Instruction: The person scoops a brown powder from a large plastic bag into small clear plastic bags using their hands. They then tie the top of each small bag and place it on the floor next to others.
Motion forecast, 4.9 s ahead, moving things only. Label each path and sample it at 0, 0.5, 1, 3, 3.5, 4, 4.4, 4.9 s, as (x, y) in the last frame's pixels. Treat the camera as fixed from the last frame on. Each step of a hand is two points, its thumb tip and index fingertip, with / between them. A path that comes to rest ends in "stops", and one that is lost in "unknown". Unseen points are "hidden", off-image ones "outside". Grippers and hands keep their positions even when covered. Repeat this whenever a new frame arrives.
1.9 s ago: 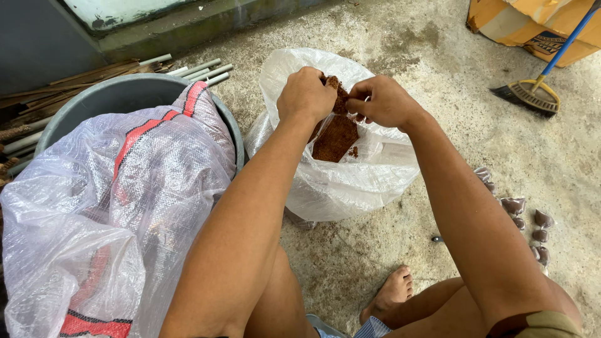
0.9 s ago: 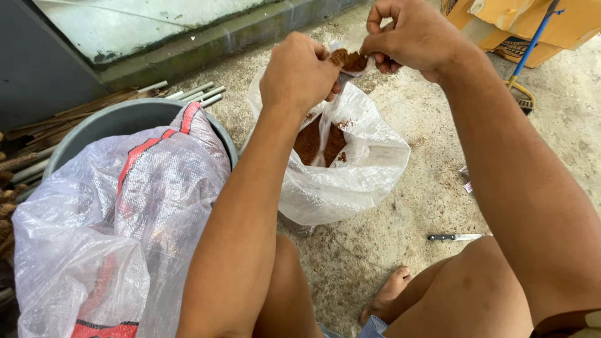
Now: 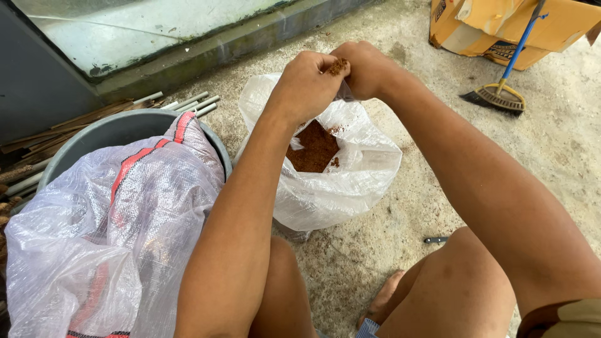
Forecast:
small clear plastic bag of brown powder: (345, 91) (341, 68) (343, 76) hidden hidden (287, 110) (299, 98) (319, 85)
left hand: (344, 64)/(346, 77) (328, 64)/(328, 78) (339, 56)/(344, 65) unknown
right hand: (336, 83)/(333, 80) (341, 73)/(350, 77) (348, 67)/(356, 62) (326, 127)/(327, 136) (297, 161)/(300, 145) (302, 105)/(312, 118) (319, 67)/(345, 83) (333, 2)/(343, 33)

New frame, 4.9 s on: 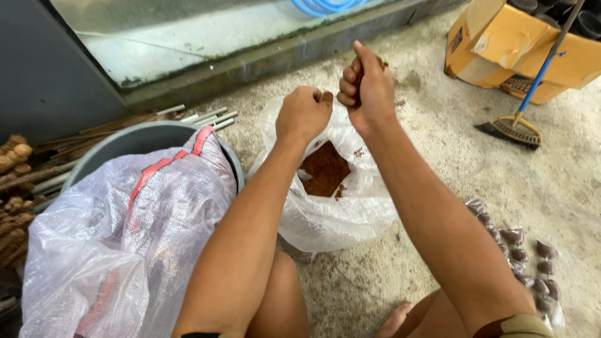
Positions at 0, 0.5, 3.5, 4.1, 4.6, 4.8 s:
small clear plastic bag of brown powder: (336, 115) (336, 111) (327, 134) (338, 169) (334, 172) (333, 174)
left hand: (331, 96)/(325, 110) (332, 97)/(329, 110) (327, 82)/(322, 97) (332, 99)/(326, 114) (352, 76)/(348, 94) (345, 75)/(342, 95)
right hand: (354, 45)/(362, 72) (366, 44)/(358, 77) (315, 138)/(323, 160) (324, 169)/(336, 187) (333, 121)/(327, 133) (328, 154)/(331, 176)

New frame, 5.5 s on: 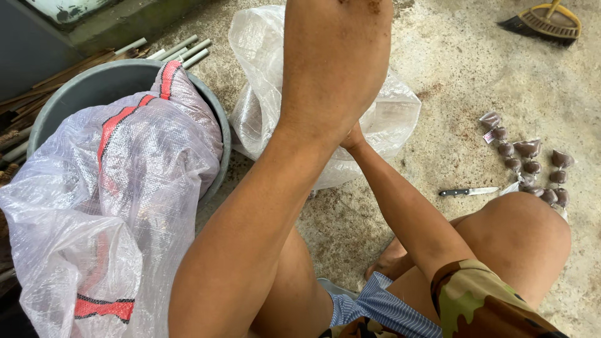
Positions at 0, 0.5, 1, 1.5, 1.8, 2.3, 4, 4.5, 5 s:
small clear plastic bag of brown powder: hidden hidden (368, 125) (365, 133) (365, 126) (375, 104) (424, 191) (380, 133) (353, 68)
left hand: outside/(377, 19) outside/(376, 21) (396, 143)/(365, 99) (388, 139)/(365, 142) (359, 104)/(341, 89) (386, 132)/(382, 116) (452, 139)/(441, 166) (382, 76)/(379, 106) (354, 48)/(360, 61)
right hand: (323, 124)/(325, 109) (332, 111)/(329, 117) (415, 71)/(407, 103) (420, 80)/(411, 110) (426, 87)/(416, 111) (373, 94)/(371, 110) unknown

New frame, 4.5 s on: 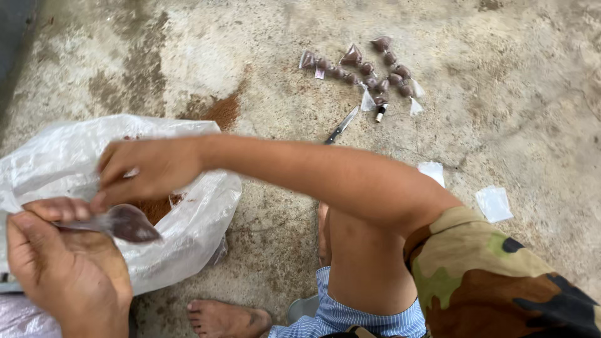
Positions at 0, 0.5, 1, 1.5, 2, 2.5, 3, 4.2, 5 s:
small clear plastic bag of brown powder: (124, 223) (30, 203) (57, 176) (117, 164) (104, 173) (92, 162) (113, 193) (147, 179) (150, 131)
left hand: (18, 219)/(61, 233) outside/(16, 201) outside (84, 173)/(95, 181) (56, 170)/(89, 165) (17, 188)/outside (16, 210)/outside (106, 177)/outside (112, 182)/(121, 206)
right hand: (103, 203)/(121, 212) (42, 214)/(44, 227) (78, 166)/(94, 180) (89, 140)/(106, 153) (92, 181)/(101, 175) (97, 130)/(93, 147) (99, 158)/(117, 174) (110, 154)/(152, 183) (144, 118)/(179, 124)

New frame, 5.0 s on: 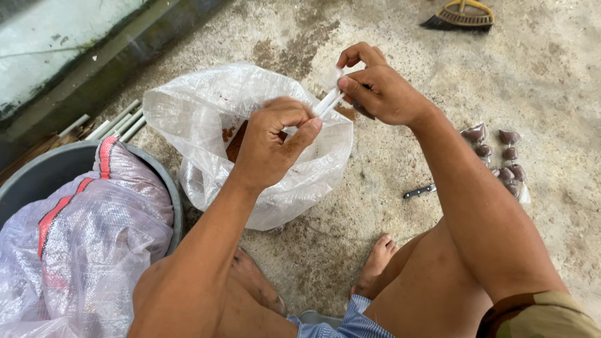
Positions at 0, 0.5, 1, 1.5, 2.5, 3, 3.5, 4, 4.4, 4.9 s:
small clear plastic bag of brown powder: (349, 100) (386, 72) (375, 123) (353, 114) (294, 104) (330, 142) (340, 158) (294, 168) (290, 155) (300, 126)
left hand: (322, 120)/(300, 140) (301, 117)/(287, 128) (211, 76)/(175, 104) (227, 64)/(191, 45) (274, 64)/(293, 77) (335, 116)/(337, 128) (343, 147)/(341, 150) (204, 50)/(232, 83) (125, 44)/(166, 78) (300, 115)/(298, 137)
right hand: (343, 87)/(353, 106) (384, 65)/(389, 76) (371, 113)/(380, 116) (350, 102)/(353, 112) (343, 51)/(323, 72) (336, 35)/(340, 53) (356, 17)/(367, 34) (278, 106)/(283, 130) (283, 130)/(298, 146) (295, 108)/(297, 118)

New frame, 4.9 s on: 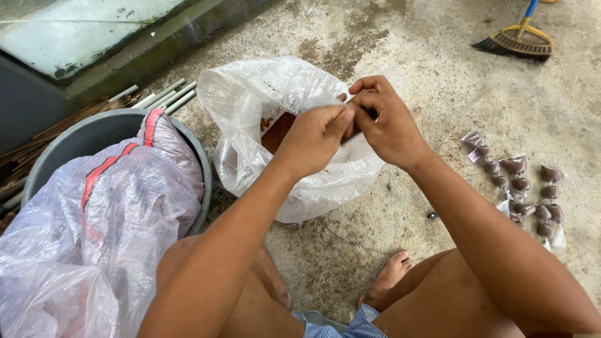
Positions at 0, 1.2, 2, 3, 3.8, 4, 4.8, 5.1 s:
small clear plastic bag of brown powder: (351, 127) (362, 136) (372, 121) (356, 118) (340, 108) (349, 122) (369, 169) (374, 186)
left hand: (354, 116)/(346, 137) (337, 131)/(359, 67) (292, 79)/(267, 114) (304, 75)/(234, 55) (338, 71)/(342, 79) (351, 85)/(355, 92) (380, 153)/(380, 159) (387, 172)/(389, 177)
right hand: (350, 108)/(349, 119) (348, 114)/(341, 130) (365, 104)/(362, 123) (366, 92)/(353, 108) (352, 85)/(349, 96) (362, 70)/(352, 98) (417, 45)/(416, 64) (455, 32)/(460, 52)

